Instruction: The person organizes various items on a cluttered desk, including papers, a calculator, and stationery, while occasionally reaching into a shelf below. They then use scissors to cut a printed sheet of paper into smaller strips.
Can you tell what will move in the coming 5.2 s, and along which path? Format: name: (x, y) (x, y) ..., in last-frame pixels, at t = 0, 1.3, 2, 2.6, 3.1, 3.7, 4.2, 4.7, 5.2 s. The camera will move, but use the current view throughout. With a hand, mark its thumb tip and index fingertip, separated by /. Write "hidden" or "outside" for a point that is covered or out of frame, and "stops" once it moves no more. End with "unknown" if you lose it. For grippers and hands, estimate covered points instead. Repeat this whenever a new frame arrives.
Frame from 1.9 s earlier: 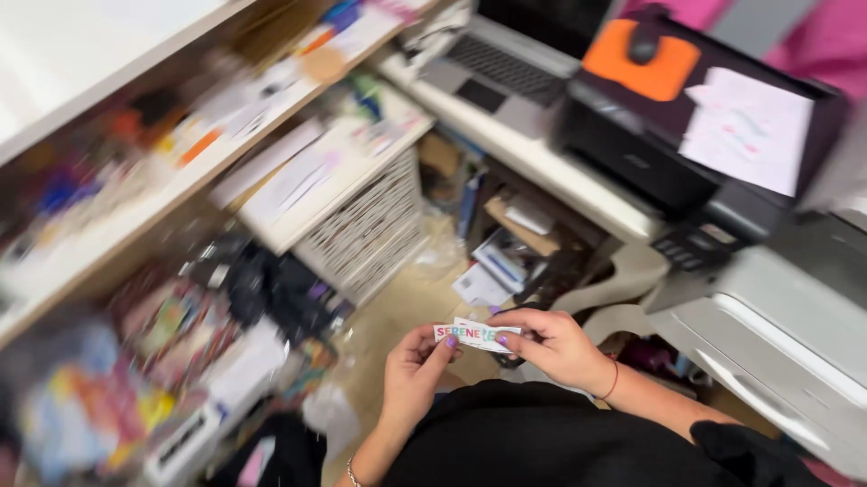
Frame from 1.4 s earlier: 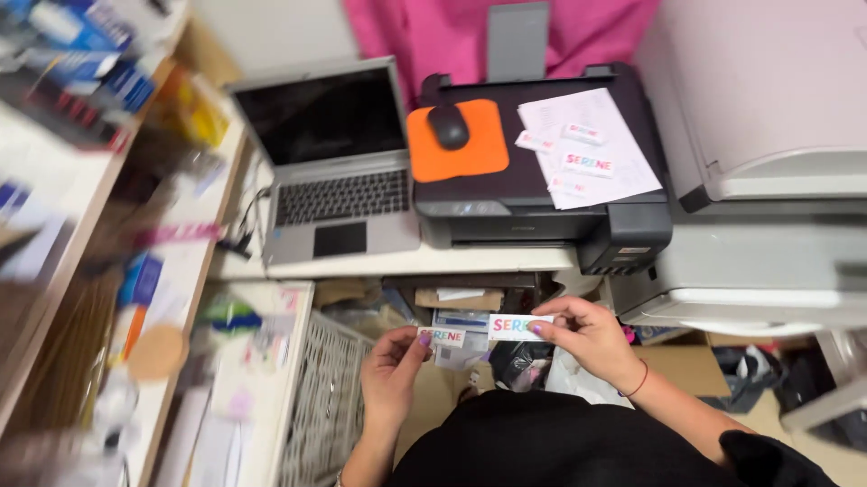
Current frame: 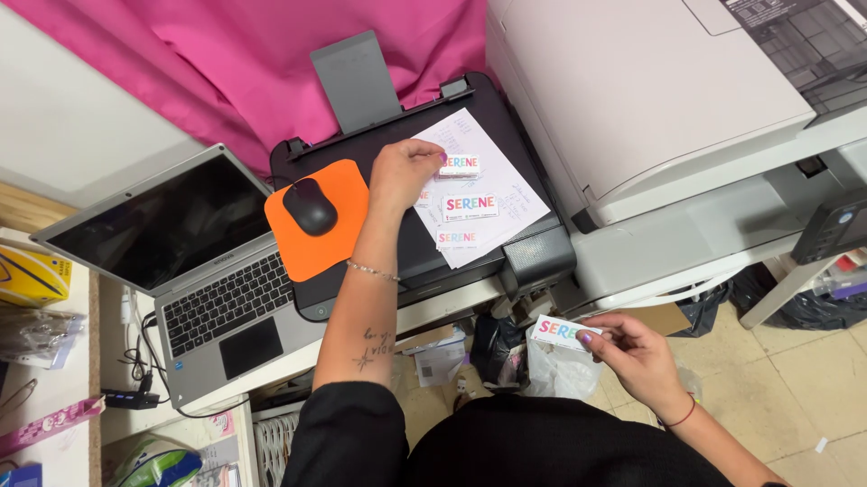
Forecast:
small SERENE label: (459, 164) (459, 171) (460, 178) (447, 179) (459, 169) (459, 169) (459, 169) hidden hidden
white SERENE label: (566, 333) (486, 149) (474, 157) (452, 169) hidden hidden hidden hidden hidden
left hand: (439, 161)/(444, 157) (448, 166)/(457, 150) (447, 192)/(461, 167) (444, 186)/(439, 153) (376, 201)/(375, 187) (590, 426)/(601, 422) outside outside outside
right hand: (585, 340)/(584, 326) (495, 149)/(490, 139) (480, 154)/(471, 146) (461, 179)/(451, 159) (472, 171)/(462, 151) (634, 437)/(623, 426) outside outside outside

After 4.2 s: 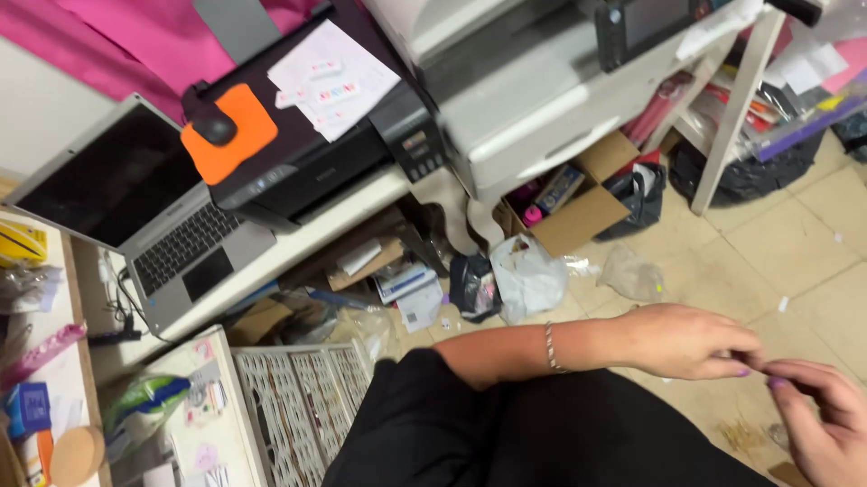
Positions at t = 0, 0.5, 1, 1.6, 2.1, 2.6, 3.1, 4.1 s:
left hand: (747, 372)/(751, 369) outside outside outside outside outside outside outside
right hand: (776, 381)/(770, 370) outside outside outside outside outside outside outside

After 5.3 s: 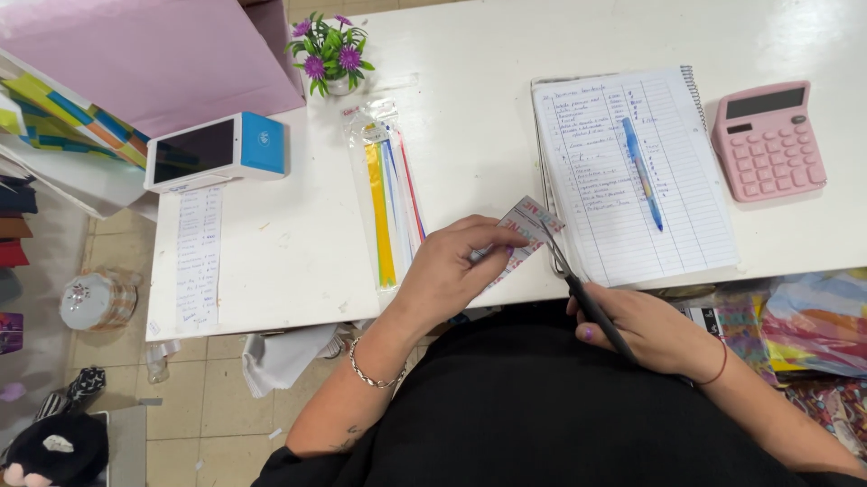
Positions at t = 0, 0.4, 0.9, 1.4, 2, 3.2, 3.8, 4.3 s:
printed strip of SERENE labels: (504, 246) (484, 285) (479, 289) (476, 293) (479, 293) (516, 273) (497, 184) (467, 152)
black-handled scissors: (576, 287) (571, 286) (569, 290) (568, 292) (574, 290) (624, 199) (623, 230) (552, 275)
cut SERENE label piece: hidden (542, 240) (535, 247) (535, 251) (546, 244) (496, 230) (496, 230) hidden
left hand: (510, 251)/(526, 242) (520, 271)/(538, 255) (518, 280)/(537, 258) (517, 282)/(534, 267) (524, 280)/(542, 265) (490, 218)/(495, 183) (535, 253)/(532, 241) (507, 224)/(503, 224)
right hand: (564, 321)/(578, 319) (560, 327)/(582, 327) (560, 333)/(584, 331) (560, 335)/(586, 334) (577, 334)/(599, 336) (569, 260)/(585, 247) (537, 273)/(557, 269) (543, 323)/(562, 322)

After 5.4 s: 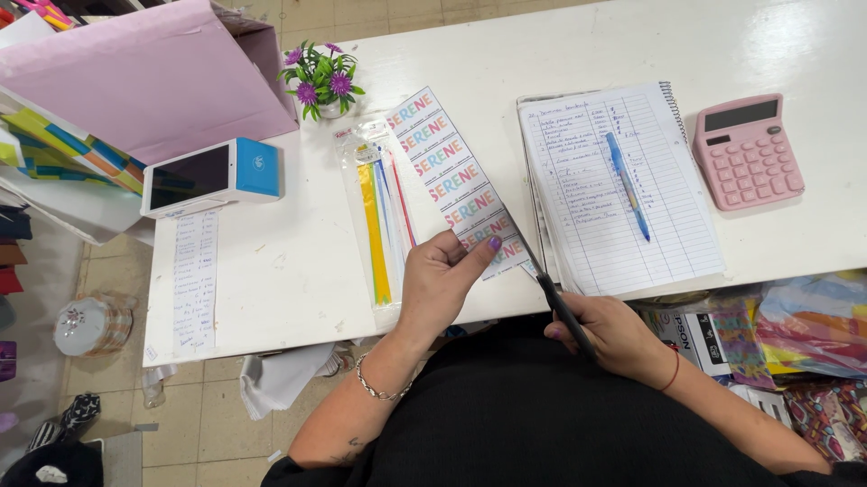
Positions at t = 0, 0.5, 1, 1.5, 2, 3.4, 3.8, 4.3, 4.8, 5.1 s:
printed strip of SERENE labels: (457, 183) (477, 200) (479, 199) (479, 215) (509, 236) (527, 257) (533, 262) (491, 239) (459, 269) (459, 270)
black-handled scissors: (545, 280) (550, 285) (551, 284) (553, 298) (559, 287) (552, 261) (551, 247) (556, 227) (559, 259) (555, 260)
left hand: (508, 233)/(496, 257) (501, 237)/(501, 240) (497, 242)/(492, 264) (492, 212)/(497, 223) (520, 228)/(508, 263) (521, 209)/(506, 252) (524, 215)/(504, 252) (479, 185)/(480, 177) (488, 226)/(483, 246) (495, 233)/(459, 247)
right hand: (542, 323)/(564, 332) (544, 329)/(559, 333) (540, 321)/(558, 332) (541, 324)/(564, 333) (543, 319)/(560, 323) (543, 296)/(545, 299) (537, 277)/(540, 286) (544, 262)/(554, 288) (575, 305)/(585, 304) (571, 304)/(585, 302)

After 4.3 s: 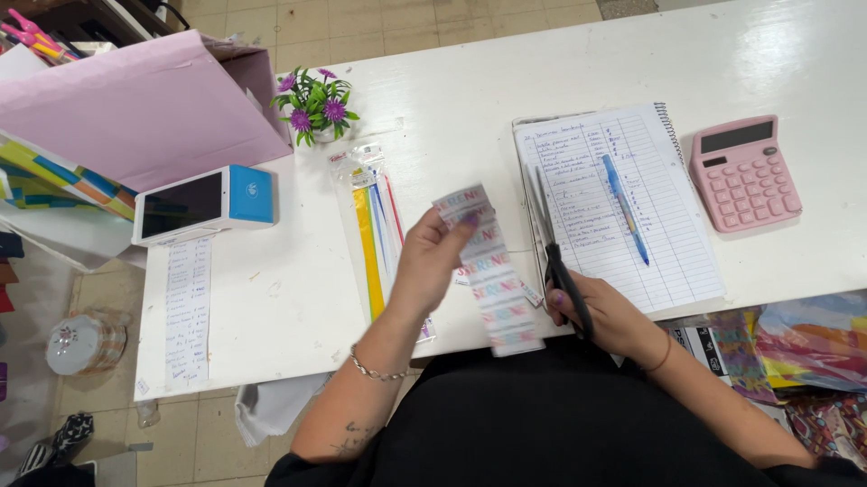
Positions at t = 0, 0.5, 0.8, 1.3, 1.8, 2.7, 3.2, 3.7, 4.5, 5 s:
printed strip of SERENE labels: (489, 271) (457, 302) (457, 304) (459, 301) (459, 299) (450, 298) (460, 318) stops
black-handled scissors: (554, 253) (558, 286) (555, 286) (554, 285) (553, 283) (553, 303) (547, 310) stops
left hand: (476, 216)/(477, 207) (485, 257)/(481, 278) (493, 265)/(456, 280) (496, 265)/(473, 284) (495, 267)/(476, 283) (474, 258)/(483, 233) (488, 284)/(507, 244) (492, 286)/(512, 246) stops
right hand: (543, 290)/(553, 314) (576, 334)/(585, 331) (572, 333)/(585, 329) (573, 333)/(583, 327) (569, 326)/(592, 331) (563, 342)/(582, 349) (558, 353)/(586, 356) (562, 352)/(590, 357) (563, 349)/(592, 354) (567, 351)/(600, 357)

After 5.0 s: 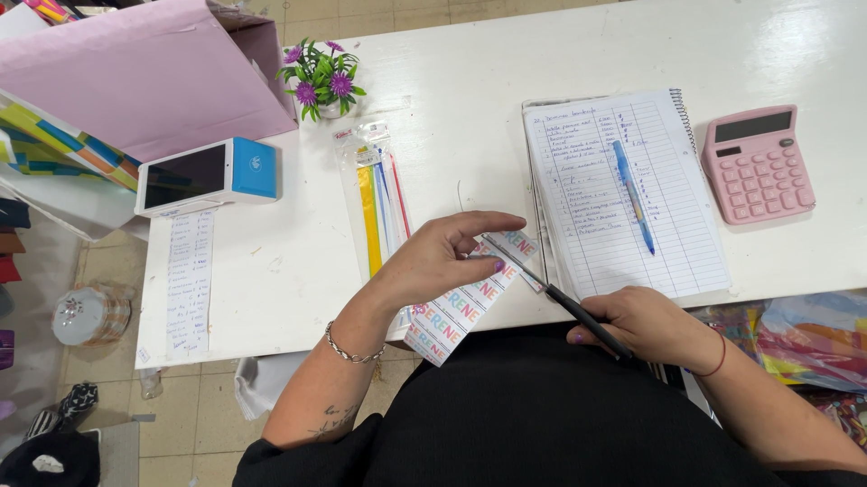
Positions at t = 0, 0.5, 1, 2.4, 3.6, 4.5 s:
printed strip of SERENE labels: (466, 294) (437, 324) (441, 319) (458, 305) (468, 301) (470, 305)
black-handled scissors: (550, 289) (572, 290) (559, 309) (554, 296) (552, 304) (552, 303)
cut SERENE label piece: (515, 241) (481, 261) (480, 261) hidden hidden hidden
left hand: (496, 267)/(517, 225) (467, 288)/(485, 255) (478, 281)/(472, 252) (496, 277)/(481, 223) (494, 278)/(509, 245) (502, 280)/(518, 246)
right hand: (567, 332)/(600, 340) (583, 335)/(616, 349) (576, 357)/(596, 355) (564, 335)/(596, 349) (566, 346)/(592, 352) (562, 344)/(596, 352)

